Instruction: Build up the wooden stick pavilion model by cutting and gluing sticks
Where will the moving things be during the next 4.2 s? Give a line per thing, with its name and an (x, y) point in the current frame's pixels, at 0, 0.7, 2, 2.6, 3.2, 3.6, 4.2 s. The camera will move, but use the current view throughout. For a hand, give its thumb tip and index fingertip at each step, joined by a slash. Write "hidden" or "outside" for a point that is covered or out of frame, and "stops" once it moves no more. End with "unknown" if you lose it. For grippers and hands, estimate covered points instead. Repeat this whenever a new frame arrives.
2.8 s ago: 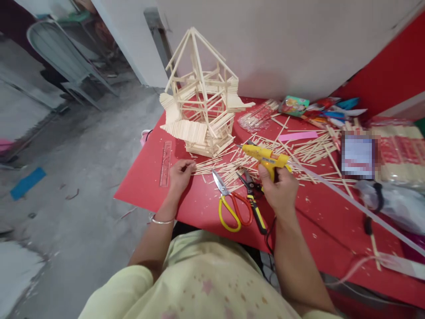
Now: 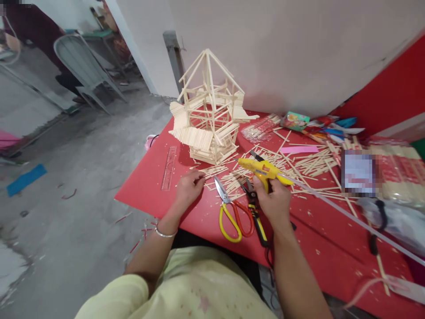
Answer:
left hand: (204, 178)/(206, 177) (195, 177)/(198, 178) (236, 178)/(235, 181) (209, 187)/(210, 189) (214, 187)/(213, 189) (214, 186)/(212, 190) (200, 183)/(202, 184)
right hand: (255, 180)/(259, 184) (267, 176)/(265, 177) (270, 177)/(269, 177) (264, 176)/(265, 180) (263, 178)/(264, 181) (263, 177)/(263, 179) (265, 176)/(266, 184)

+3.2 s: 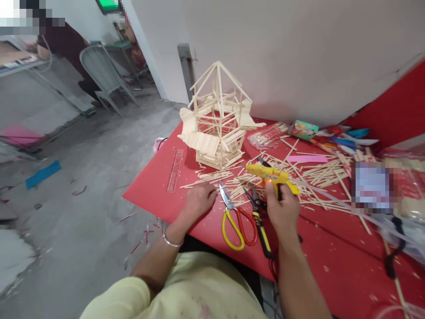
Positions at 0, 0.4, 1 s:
left hand: (218, 192)/(216, 194) (218, 191)/(216, 194) (204, 187)/(206, 188)

